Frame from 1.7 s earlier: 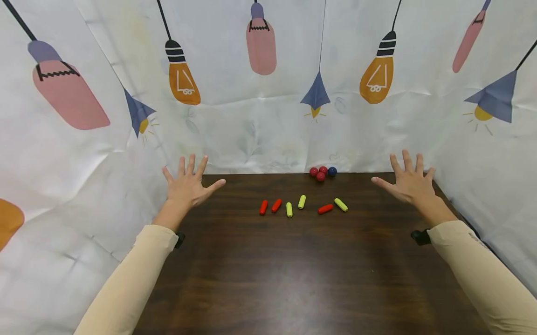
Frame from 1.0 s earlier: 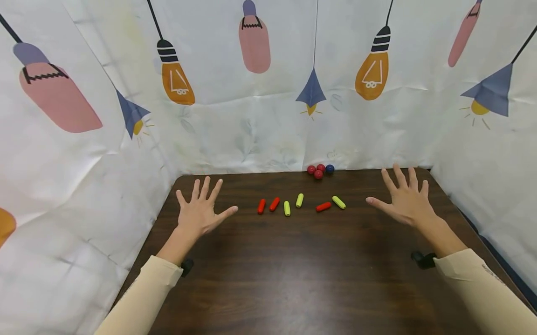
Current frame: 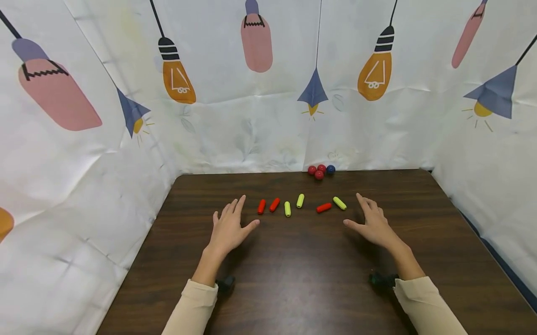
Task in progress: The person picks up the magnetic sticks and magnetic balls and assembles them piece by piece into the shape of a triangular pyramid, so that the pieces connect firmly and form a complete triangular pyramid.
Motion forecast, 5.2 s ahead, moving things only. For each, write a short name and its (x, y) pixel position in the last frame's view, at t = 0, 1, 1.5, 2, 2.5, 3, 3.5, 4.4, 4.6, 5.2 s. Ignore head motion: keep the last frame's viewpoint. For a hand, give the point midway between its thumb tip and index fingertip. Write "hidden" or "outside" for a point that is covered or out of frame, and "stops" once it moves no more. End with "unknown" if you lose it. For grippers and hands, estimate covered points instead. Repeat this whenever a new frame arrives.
red magnetic stick: (262, 207) (262, 207) (261, 204) (260, 205) (260, 204) (268, 206) (286, 221) (292, 230) (292, 232) (295, 240)
red magnetic ball: (319, 175) (319, 175) (319, 175) (318, 174) (324, 180) (316, 191) (302, 216) (302, 222) (300, 223) (301, 227)
left hand: (242, 209) (254, 204) (252, 207) (251, 208) (250, 208) (259, 210) (277, 223) (283, 233) (283, 235) (286, 224)
right hand: (345, 207) (334, 190) (318, 177) (310, 176) (314, 182) (306, 193) (293, 217) (294, 223) (294, 224) (313, 212)

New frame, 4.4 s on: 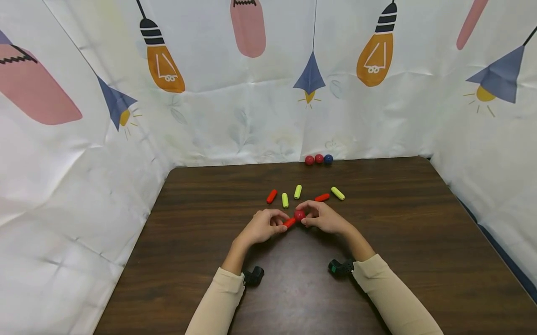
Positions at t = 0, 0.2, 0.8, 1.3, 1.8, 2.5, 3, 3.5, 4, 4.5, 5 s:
red magnetic stick: (289, 223) (289, 226) (293, 233) (294, 242) (303, 254) (295, 233) (290, 228) (290, 226) stops
red magnetic ball: (300, 215) (297, 216) (299, 220) (301, 228) (306, 238) (281, 227) (276, 224) stops
left hand: (280, 227) (280, 229) (284, 218) (290, 225) (300, 240) (277, 233) (274, 228) stops
right hand: (292, 217) (292, 217) (310, 205) (337, 191) (336, 191) (332, 191) (334, 192) (334, 194) (334, 196) (328, 169) (320, 161)

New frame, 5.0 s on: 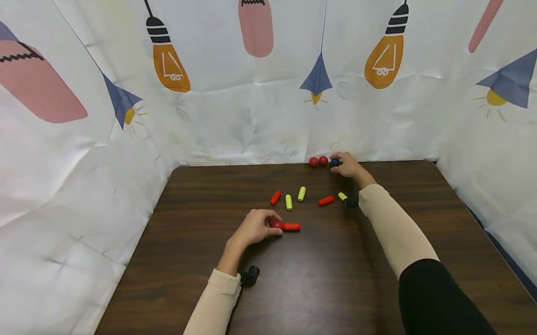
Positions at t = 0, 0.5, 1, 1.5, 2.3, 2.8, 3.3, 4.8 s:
red magnetic ball: (277, 225) (277, 225) (279, 225) (278, 224) (278, 230) (283, 240) stops
blue magnetic ball: (335, 163) (340, 170) (317, 215) (306, 222) (304, 220) (304, 221) (304, 222) (298, 220)
yellow magnetic stick: (343, 197) (343, 197) (343, 197) (343, 197) (343, 197) (345, 199) (346, 200) (324, 218)
left hand: (274, 230) (274, 230) (275, 230) (274, 229) (274, 235) (277, 236) (277, 240) (280, 234)
right hand: (325, 163) (330, 172) (308, 217) (296, 224) (315, 206) (343, 198) (343, 200) (315, 217)

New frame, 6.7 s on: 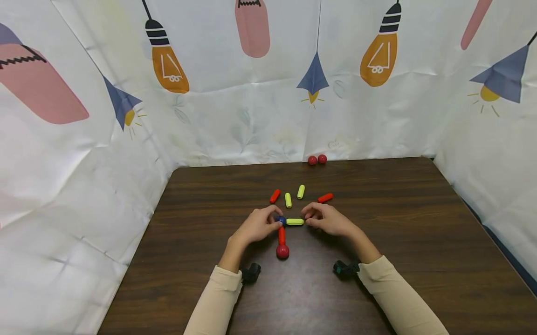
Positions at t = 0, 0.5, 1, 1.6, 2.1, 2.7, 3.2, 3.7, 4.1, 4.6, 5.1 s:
yellow magnetic stick: (294, 221) (291, 222) (289, 222) (288, 221) stops
red magnetic ball: (322, 159) (322, 159) (322, 159) (322, 159) (322, 159) (322, 159) (322, 159) (322, 159) (322, 160) (328, 169) (333, 173)
right hand: (297, 219) (311, 208) (337, 196) (347, 197) (347, 193) (332, 167) (322, 161) (316, 158) (315, 160) (321, 170) (325, 174)

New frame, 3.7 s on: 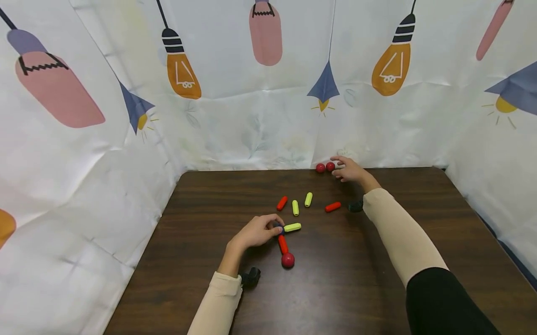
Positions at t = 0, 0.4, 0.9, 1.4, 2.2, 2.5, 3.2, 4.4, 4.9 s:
red magnetic ball: (331, 167) (331, 167) (337, 176) (343, 181) (329, 206) (316, 216) (310, 225) (307, 228) (303, 225)
right hand: (325, 165) (324, 166) (329, 177) (334, 181) (321, 207) (308, 217) (302, 225) stops

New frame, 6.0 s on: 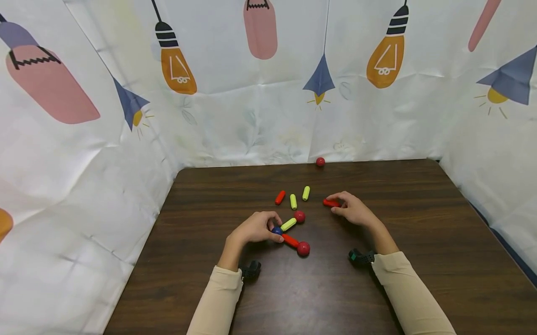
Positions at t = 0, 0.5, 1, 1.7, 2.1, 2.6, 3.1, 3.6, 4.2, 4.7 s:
red magnetic stick: (331, 203) (328, 207) (328, 214) (314, 223) (315, 225) (315, 227) (312, 231) (310, 231) stops
left hand: (274, 235) (277, 235) (278, 234) (280, 233) (280, 232) (284, 234) (288, 235) stops
right hand: (323, 206) (323, 210) (323, 216) (310, 219) (306, 219) (304, 221) (300, 222) stops

